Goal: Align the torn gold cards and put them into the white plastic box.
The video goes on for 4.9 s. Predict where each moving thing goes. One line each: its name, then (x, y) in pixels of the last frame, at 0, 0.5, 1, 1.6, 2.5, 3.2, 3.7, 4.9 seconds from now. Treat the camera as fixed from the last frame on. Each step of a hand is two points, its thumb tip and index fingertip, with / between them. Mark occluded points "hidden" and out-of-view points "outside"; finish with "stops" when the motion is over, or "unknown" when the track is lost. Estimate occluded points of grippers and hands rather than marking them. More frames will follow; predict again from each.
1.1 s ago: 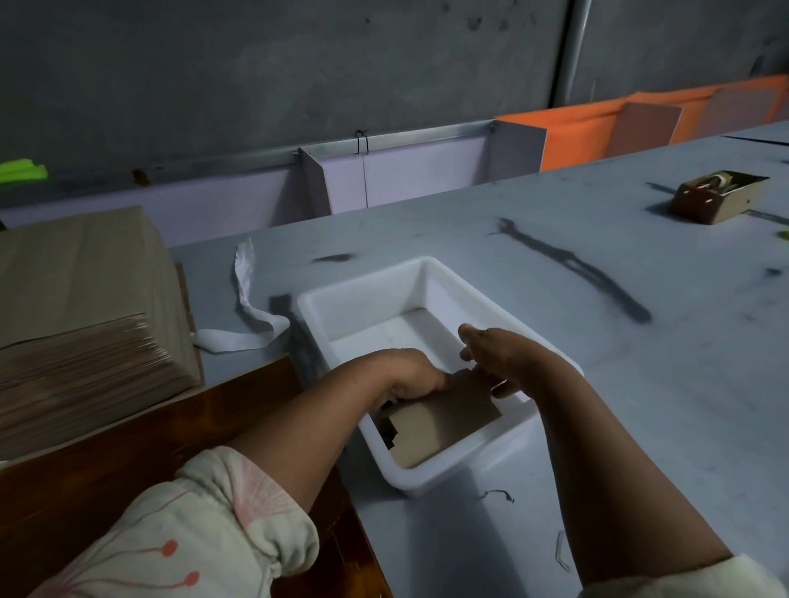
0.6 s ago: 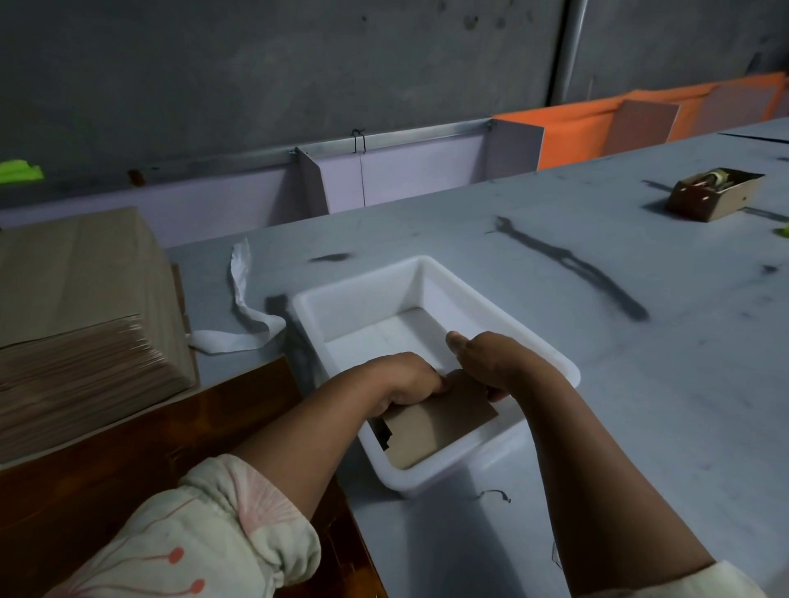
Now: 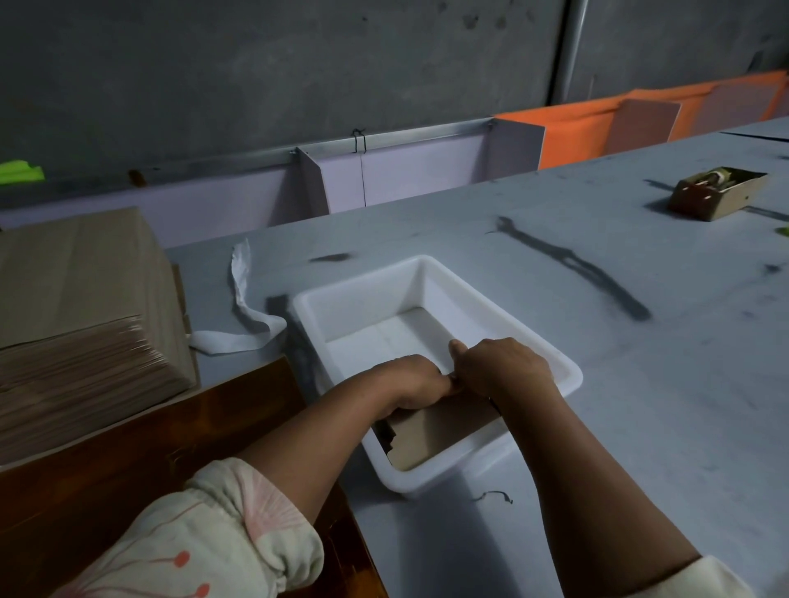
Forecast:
left hand: (464, 376)/(439, 396) (462, 375)/(438, 395) (460, 380)/(437, 393) (467, 379)/(441, 393) (448, 437)/(434, 403) (449, 436)/(437, 403) (447, 433)/(431, 401) (459, 429)/(437, 384)
right hand: (460, 340)/(475, 370) (467, 342)/(477, 369) (464, 352)/(480, 376) (463, 338)/(482, 372) (449, 348)/(473, 377) (436, 358)/(452, 374) (435, 359)/(448, 372) (445, 356)/(470, 380)

